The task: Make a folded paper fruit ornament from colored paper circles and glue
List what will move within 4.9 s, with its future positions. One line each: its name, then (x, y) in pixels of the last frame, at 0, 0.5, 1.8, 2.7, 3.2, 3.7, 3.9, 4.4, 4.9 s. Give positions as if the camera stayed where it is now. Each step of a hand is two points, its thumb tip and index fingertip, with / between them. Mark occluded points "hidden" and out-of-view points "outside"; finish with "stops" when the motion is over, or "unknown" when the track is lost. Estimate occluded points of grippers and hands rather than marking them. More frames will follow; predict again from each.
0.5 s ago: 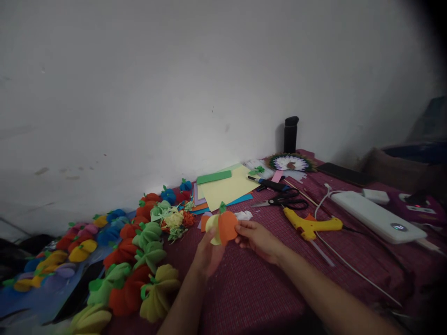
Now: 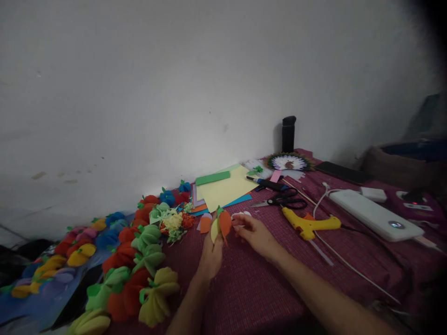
orange and yellow paper fruit ornament: (221, 225) (219, 223) (219, 223) (225, 229) (224, 230) (225, 232) (226, 233) (229, 232) (230, 229)
left hand: (222, 233)/(222, 218) (223, 231)/(219, 220) (224, 229)/(224, 218) (228, 232)/(229, 226) (229, 233)/(229, 231) (227, 233)/(229, 229) (228, 235)/(230, 229) (231, 237)/(232, 231) (216, 226)/(214, 213)
right hand: (234, 229)/(231, 220) (234, 228)/(231, 225) (237, 230)/(231, 220) (236, 232)/(229, 224) (241, 228)/(230, 226) (238, 228)/(228, 226) (240, 227)/(229, 231) (242, 228)/(233, 229) (243, 225)/(238, 230)

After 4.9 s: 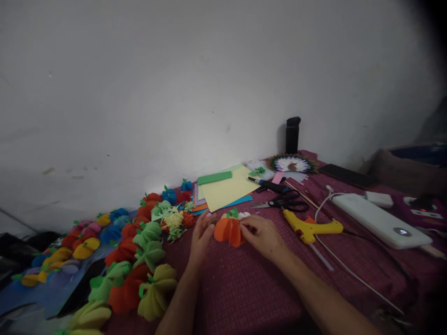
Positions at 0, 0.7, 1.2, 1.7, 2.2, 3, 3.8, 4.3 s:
left hand: (216, 226)/(214, 213) (226, 234)/(226, 229) (222, 234)/(228, 231) (221, 231)/(214, 218) (217, 229)/(215, 217) (232, 238)/(229, 230) (226, 236)/(231, 236) (227, 235)/(228, 233)
right hand: (242, 226)/(238, 230) (240, 228)/(236, 230) (240, 229)/(236, 231) (236, 235)/(231, 236) (237, 233)/(234, 234) (238, 232)/(234, 234) (237, 237)/(231, 234) (234, 236)/(229, 237)

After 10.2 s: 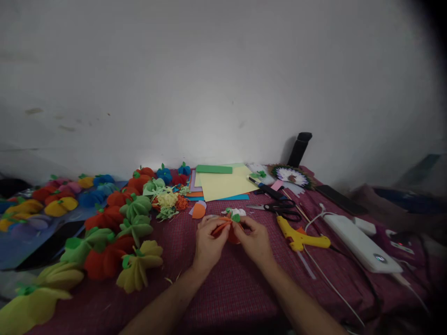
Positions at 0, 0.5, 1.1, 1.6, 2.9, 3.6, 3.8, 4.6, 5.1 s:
left hand: (227, 226)/(231, 224) (228, 227)/(229, 225) (224, 226)/(227, 225) (223, 227)/(226, 227) (225, 225)/(227, 223) (224, 225)/(225, 222) (219, 221)/(221, 220) (212, 214)/(211, 211) (224, 226)/(224, 223)

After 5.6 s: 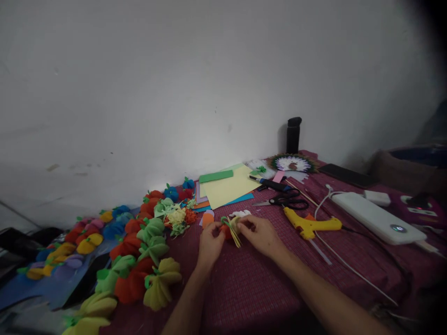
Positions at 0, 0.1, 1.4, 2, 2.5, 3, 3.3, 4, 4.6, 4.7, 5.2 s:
orange and yellow paper fruit ornament: (230, 230) (231, 230) (231, 230) (233, 228) (233, 223) (233, 220) (234, 227) (233, 232) (231, 233) (231, 232) (229, 229)
left hand: (224, 230)/(227, 227) (224, 230)/(226, 226) (240, 245)/(234, 237) (234, 240)/(235, 236) (227, 231)/(228, 231) (227, 229)/(230, 224) (237, 237)/(232, 226) (227, 231)/(233, 230) (225, 231)/(231, 231) (225, 231)/(232, 231) (235, 236)/(233, 228)
right hand: (240, 223)/(237, 224) (239, 225)/(236, 225) (240, 235)/(238, 236) (241, 233)/(240, 237) (243, 224)/(242, 231) (244, 220)/(243, 229) (243, 221)/(239, 224) (245, 226)/(236, 227) (238, 227)/(237, 235) (238, 227)/(237, 236) (240, 228)/(232, 229)

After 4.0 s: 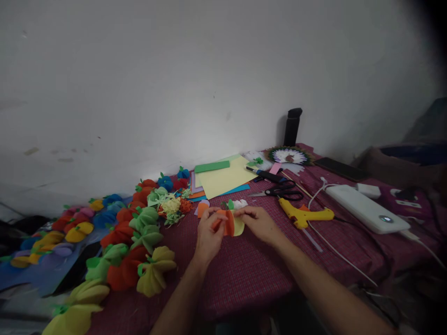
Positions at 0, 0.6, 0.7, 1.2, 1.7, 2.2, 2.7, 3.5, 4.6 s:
left hand: (223, 221)/(228, 220) (221, 220)/(227, 221) (220, 221)/(227, 221) (231, 225)/(229, 218) (219, 217)/(223, 213) (220, 226)/(222, 224) (220, 225)/(220, 222) (221, 225)/(222, 226) (226, 229)/(226, 230)
right hand: (241, 216)/(232, 217) (234, 217)/(233, 225) (234, 217)/(233, 225) (236, 218)/(228, 219) (237, 218)/(232, 217) (236, 227)/(238, 233) (232, 234)/(230, 236) (230, 237)/(230, 238) (233, 227)/(238, 232)

